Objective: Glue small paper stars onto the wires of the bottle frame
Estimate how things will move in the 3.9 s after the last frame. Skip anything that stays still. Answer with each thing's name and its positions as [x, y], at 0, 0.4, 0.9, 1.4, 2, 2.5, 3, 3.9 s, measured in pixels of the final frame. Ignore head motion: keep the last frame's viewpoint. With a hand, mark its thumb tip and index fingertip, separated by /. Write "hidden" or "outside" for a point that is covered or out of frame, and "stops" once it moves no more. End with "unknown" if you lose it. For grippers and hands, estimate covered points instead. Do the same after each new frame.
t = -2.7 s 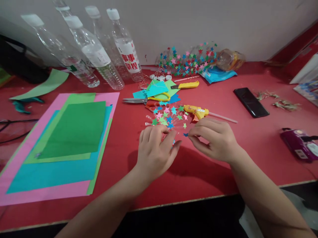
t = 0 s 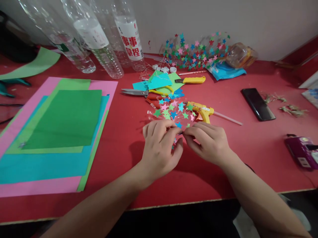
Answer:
left hand: [177, 137]/[181, 132] [177, 132]/[180, 132] [174, 133]/[178, 132] [176, 131]/[176, 134] [175, 131]/[174, 132] [175, 130]/[173, 131] [174, 129]/[172, 132] [172, 130]/[175, 130]
right hand: [187, 134]/[184, 138] [186, 134]/[183, 137] [183, 134]/[181, 134] [184, 134]/[180, 132] [183, 136]/[179, 132] [183, 135]/[178, 131] [183, 136]/[178, 132] [181, 133]/[177, 127]

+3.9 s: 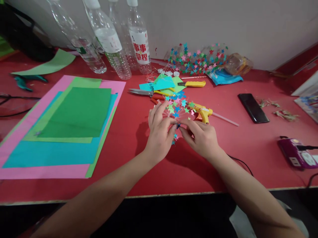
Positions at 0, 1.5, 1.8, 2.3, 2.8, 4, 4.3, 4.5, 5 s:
blue paper star: [178, 126] [183, 126] [181, 123] [181, 123] [182, 123] [180, 125] [180, 126] [180, 125] [186, 123]
left hand: [174, 125]/[176, 125] [177, 125]/[179, 119] [171, 121]/[174, 118] [172, 122]/[176, 120] [173, 123]/[176, 121] [173, 124]/[176, 121] [162, 115]/[167, 112] [164, 116]/[168, 112] [164, 117]/[164, 117]
right hand: [182, 127]/[179, 123] [186, 123]/[183, 120] [188, 128]/[184, 124] [182, 126]/[182, 120] [185, 125]/[181, 120] [186, 126]/[181, 120] [193, 123]/[187, 116] [191, 122]/[186, 115] [190, 132]/[185, 131]

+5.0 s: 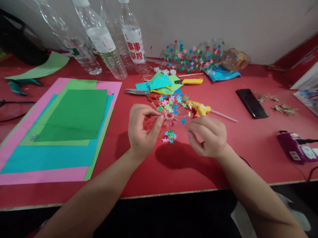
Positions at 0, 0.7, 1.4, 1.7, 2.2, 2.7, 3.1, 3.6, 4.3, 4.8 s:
yellow hot glue gun: [200, 109] [200, 109] [200, 109] [200, 109] [200, 109] [200, 109] [200, 109] [199, 109] [207, 111] [198, 123]
pink paper star: hidden hidden hidden hidden [177, 131] [177, 128] [178, 133] [165, 120] [155, 112] [155, 112]
left hand: [160, 116]/[160, 116] [163, 121]/[165, 130] [164, 121]/[165, 130] [166, 124]/[168, 131] [175, 132]/[176, 137] [175, 129]/[178, 137] [176, 133]/[177, 138] [165, 119]/[164, 126] [156, 112]/[157, 119] [156, 113]/[157, 119]
right hand: [188, 131]/[182, 130] [167, 140]/[169, 142] [168, 139]/[171, 142] [176, 134]/[173, 135] [180, 134]/[176, 133] [181, 135]/[176, 131] [181, 131]/[181, 134] [198, 110]/[203, 115] [196, 121]/[193, 120] [185, 130]/[189, 132]

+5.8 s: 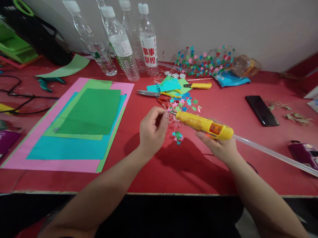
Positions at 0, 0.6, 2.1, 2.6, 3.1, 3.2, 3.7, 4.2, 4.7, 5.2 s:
yellow hot glue gun: [207, 126] [210, 126] [209, 114] stops
pink paper star: [166, 114] hidden [189, 132] [187, 128] [186, 128] [187, 127] [187, 127] [186, 127] [187, 127] hidden
left hand: [167, 113]/[168, 119] [170, 119]/[173, 121] [182, 128]/[181, 131] [183, 126]/[184, 121] [182, 125]/[183, 123] [183, 125]/[184, 121] [182, 125]/[187, 122] [182, 126]/[188, 124] [182, 126]/[189, 125] [184, 129]/[189, 127]
right hand: [194, 132]/[197, 136] [196, 132]/[204, 135] [198, 133]/[191, 136] [194, 131]/[190, 130] stops

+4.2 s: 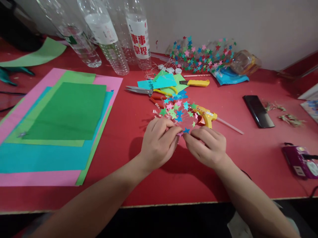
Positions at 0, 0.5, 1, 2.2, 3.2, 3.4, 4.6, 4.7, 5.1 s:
clear bottle frame with star-tipped wires: [175, 117] [176, 118] [176, 119] [178, 120] [178, 121] stops
blue paper star: [186, 131] [187, 130] hidden [184, 134] hidden hidden hidden hidden [182, 139]
pink paper star: [181, 134] [183, 133] hidden hidden hidden hidden [176, 134] stops
left hand: [177, 132]/[183, 131] [177, 133]/[184, 132] [179, 136]/[184, 134] [178, 129]/[178, 128] [176, 128]/[173, 130] [176, 128]/[172, 130] [174, 132]/[178, 129] [174, 133]/[177, 129] [169, 128]/[174, 128]

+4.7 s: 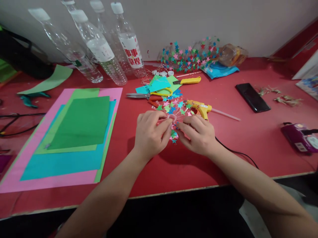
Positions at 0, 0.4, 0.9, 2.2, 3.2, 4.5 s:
blue paper star: hidden [178, 129] [179, 126] [179, 127] [191, 115] [191, 115]
pink paper star: [173, 126] [171, 126] hidden [171, 128] [187, 120] [187, 120]
left hand: [171, 125]/[174, 122] [165, 121]/[169, 121] [163, 117]/[167, 118] [159, 114]/[155, 105] [156, 114]/[153, 112] [170, 128]/[170, 132]
right hand: [179, 130]/[177, 127] [181, 131]/[177, 128] [174, 129]/[169, 127] [182, 131]/[185, 128] [195, 114]/[197, 117] [180, 136]/[180, 138]

